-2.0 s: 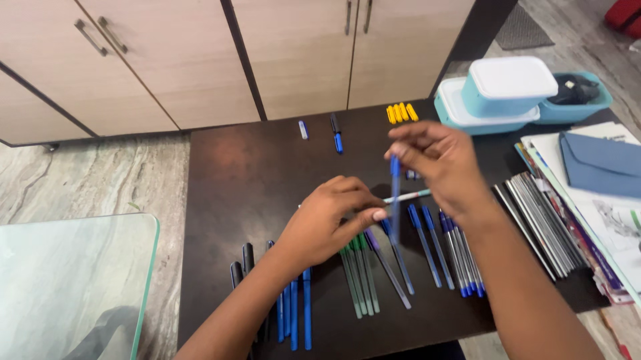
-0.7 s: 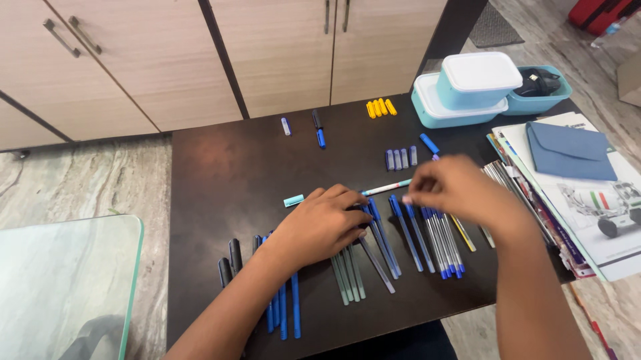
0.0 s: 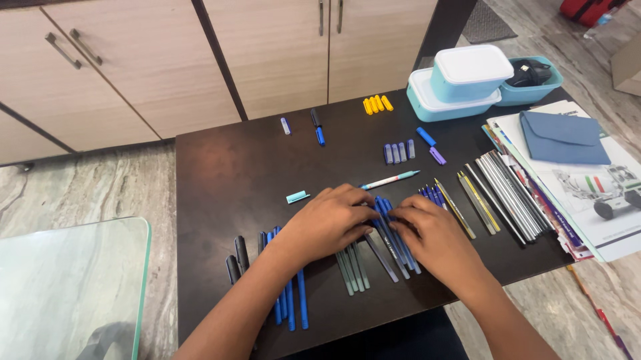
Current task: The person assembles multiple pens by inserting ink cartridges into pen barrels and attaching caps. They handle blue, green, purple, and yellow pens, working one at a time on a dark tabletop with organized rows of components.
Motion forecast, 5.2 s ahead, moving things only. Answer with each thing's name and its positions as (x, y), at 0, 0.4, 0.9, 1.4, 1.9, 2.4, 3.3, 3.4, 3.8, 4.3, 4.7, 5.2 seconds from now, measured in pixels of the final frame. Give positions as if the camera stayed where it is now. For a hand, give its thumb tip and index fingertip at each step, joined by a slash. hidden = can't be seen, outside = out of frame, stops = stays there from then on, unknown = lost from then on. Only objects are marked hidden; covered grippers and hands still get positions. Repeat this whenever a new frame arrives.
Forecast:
clear pen with blue end: (422, 194) (422, 194) (427, 210) (406, 205) (330, 143) (331, 144) (345, 151) (343, 152) (338, 157) (334, 164) (339, 165) (403, 180)
translucent blue pen cap: (411, 149) (411, 149) (411, 149) (411, 149) (411, 149) (412, 145) (376, 137) (379, 136) (374, 143) (360, 156) (359, 160) (394, 151)
left hand: (370, 233)/(376, 215) (358, 222)/(360, 206) (353, 207)/(353, 195) (351, 192)/(353, 176) (317, 153)/(327, 149) (315, 150)/(324, 150) (336, 163)/(335, 158) (335, 164)/(333, 159) (335, 167)/(332, 157) (336, 171)/(330, 160) (334, 169)/(328, 162) (380, 217)/(378, 190)
right hand: (394, 224)/(392, 213) (390, 239)/(393, 226) (419, 229)/(429, 225) (409, 219)/(408, 194) (405, 145)/(406, 130) (412, 158)/(415, 139) (388, 138)/(385, 131) (391, 138)/(388, 130) (387, 142)/(383, 134) (374, 157)/(370, 148) (372, 159)/(369, 154) (399, 140)/(391, 134)

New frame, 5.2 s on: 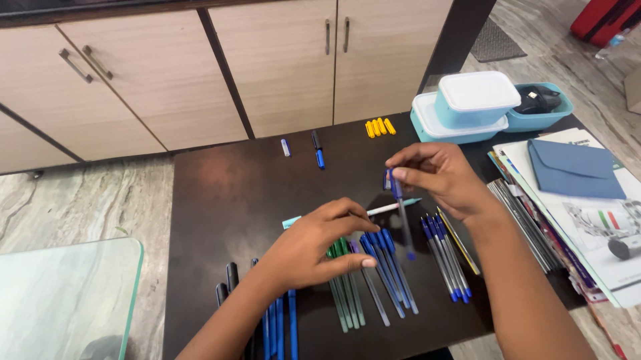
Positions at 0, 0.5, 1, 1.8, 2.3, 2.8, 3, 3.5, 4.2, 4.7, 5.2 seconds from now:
clear pen with blue end: (403, 215) (424, 262) stops
clear pen with blue end: (454, 257) (454, 257) (454, 257) (453, 240) (412, 162) (405, 160) (401, 167) (397, 171) (397, 172) (440, 238) (432, 257)
translucent blue pen cap: (395, 183) (413, 236) stops
translucent blue pen cap: (387, 183) (387, 183) (387, 183) (387, 183) (374, 179) (360, 161) (363, 165) (368, 173) (374, 172) (427, 214) (418, 227)
left hand: (374, 266)/(373, 233) (379, 222)/(374, 211) (374, 191)/(376, 181) (385, 188)/(382, 171) (377, 184)/(369, 172) (364, 168)/(362, 157) (365, 171)/(365, 160) (367, 177)/(368, 168) (372, 181)/(372, 166) (375, 182)/(375, 161) (375, 184)/(375, 165)
right hand: (398, 176)/(390, 169) (407, 228)/(408, 219) (463, 254)/(470, 250) (460, 251)/(469, 246) (413, 164)/(416, 161) (410, 163)/(409, 156) (407, 166)/(404, 159) (401, 176)/(391, 143) (407, 173)/(404, 164) (445, 258)/(447, 240) (439, 265)/(441, 255)

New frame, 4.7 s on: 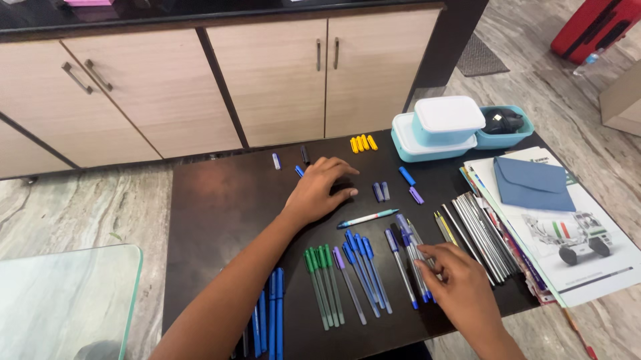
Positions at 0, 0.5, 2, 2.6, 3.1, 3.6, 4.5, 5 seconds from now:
clear pen with blue end: (416, 246) (408, 265) stops
clear pen with blue end: (422, 264) (422, 264) (396, 176) (396, 168) (391, 171) (389, 173) (378, 185) (432, 233)
translucent blue pen cap: (404, 224) (396, 236) stops
translucent blue pen cap: (378, 192) (378, 192) (357, 181) (358, 171) (358, 171) (361, 175) (360, 177) (415, 206)
left hand: (355, 194)/(356, 175) (355, 196)/(356, 178) (353, 184)/(349, 177) (352, 174)/(351, 170) (354, 176)/(353, 170) (357, 182)/(357, 172) (356, 180)/(359, 172) (364, 192)/(367, 176)
right hand: (417, 265)/(419, 249) (411, 271)/(414, 262) (402, 180)/(403, 172) (406, 174)/(404, 167) (406, 178)/(394, 158) (402, 190)/(395, 149) (393, 197)/(382, 180) (438, 251)/(441, 234)

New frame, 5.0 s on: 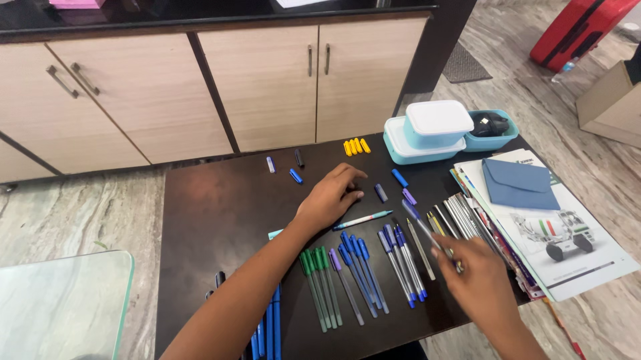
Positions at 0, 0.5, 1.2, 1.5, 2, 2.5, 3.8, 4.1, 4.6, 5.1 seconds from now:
clear pen with blue end: (429, 233) (420, 262) (415, 256) stops
clear pen with blue end: (412, 261) (412, 261) (412, 261) (410, 259) (415, 249) (409, 156) (397, 165) (399, 164) (383, 164) (380, 171)
translucent blue pen cap: (411, 209) (407, 237) (399, 233) stops
translucent blue pen cap: (381, 193) (381, 193) (376, 192) (372, 185) (371, 179) (362, 167) (366, 171) (372, 179) (370, 181) (367, 182)
left hand: (361, 196)/(364, 180) (367, 200)/(384, 185) (371, 196)/(374, 191) (368, 188)/(369, 184) (365, 182)/(367, 176) (359, 172)/(357, 163) (363, 174)/(361, 166) (369, 183)/(366, 174) stops
right hand: (433, 252)/(436, 236) (426, 283)/(427, 266) (408, 268)/(416, 265) (404, 266)/(418, 257) (414, 249)/(422, 244) (416, 155)/(413, 152) (400, 165)/(399, 157) (403, 165)/(428, 146) (391, 169)/(395, 144) (391, 160)/(396, 156)

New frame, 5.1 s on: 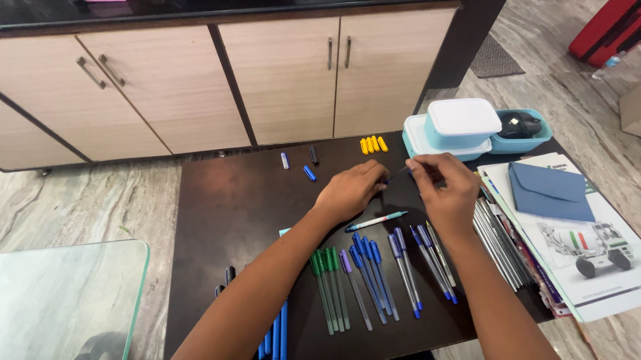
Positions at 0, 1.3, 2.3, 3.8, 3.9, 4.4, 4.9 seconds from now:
clear pen with blue end: (398, 173) (434, 274) (450, 277) stops
clear pen with blue end: (441, 264) (441, 264) (434, 274) (453, 254) (452, 255) (446, 257) (437, 255)
translucent blue pen cap: (384, 183) (419, 246) stops
pale translucent blue pen cap: (284, 160) (284, 160) (321, 181) (436, 237) (436, 240) (432, 233) (426, 231)
left hand: (385, 187)/(383, 177) (362, 186)/(370, 175) (319, 187)/(319, 176) (423, 236)/(439, 234) (422, 239)/(441, 236) (412, 251)/(430, 241) (323, 191)/(326, 169)
right hand: (410, 161)/(417, 157) (445, 292)/(452, 282) (433, 280)/(435, 267) (457, 263)/(458, 250) (455, 267)/(456, 256) (442, 268)/(443, 260) (427, 270)/(433, 260)

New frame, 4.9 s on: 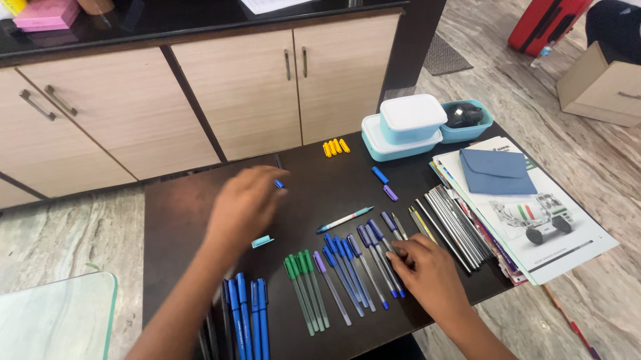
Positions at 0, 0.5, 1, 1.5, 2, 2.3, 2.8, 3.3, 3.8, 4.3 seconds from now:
clear pen with blue end: (400, 242) (399, 245) (393, 253) stops
pale translucent blue pen cap: (388, 221) (385, 222) (377, 229) stops
yellow striped pen: (400, 226) (400, 226) (398, 237) (400, 220) (359, 168) (373, 169) (372, 159) (371, 160) (370, 162) (363, 166)
yellow pen cap: (327, 150) (327, 150) (327, 150) (327, 154) (331, 175) (336, 171) (343, 171) (343, 172) (344, 174) (345, 177)
left hand: (282, 193)/(282, 172) (229, 179)/(230, 170) (318, 166)/(320, 154) (332, 164)/(331, 141) (327, 177)/(328, 170) (332, 175)/(329, 169) (339, 177)/(340, 169) (340, 178)/(340, 170) stops
right hand: (389, 256)/(394, 246) (397, 252)/(402, 245) (403, 248)/(408, 243) (403, 225)/(410, 225) (359, 172)/(364, 167) (369, 169)/(371, 162) (375, 154)/(375, 156) (374, 153)/(374, 156) (369, 155)/(371, 158) (362, 162)/(365, 153)

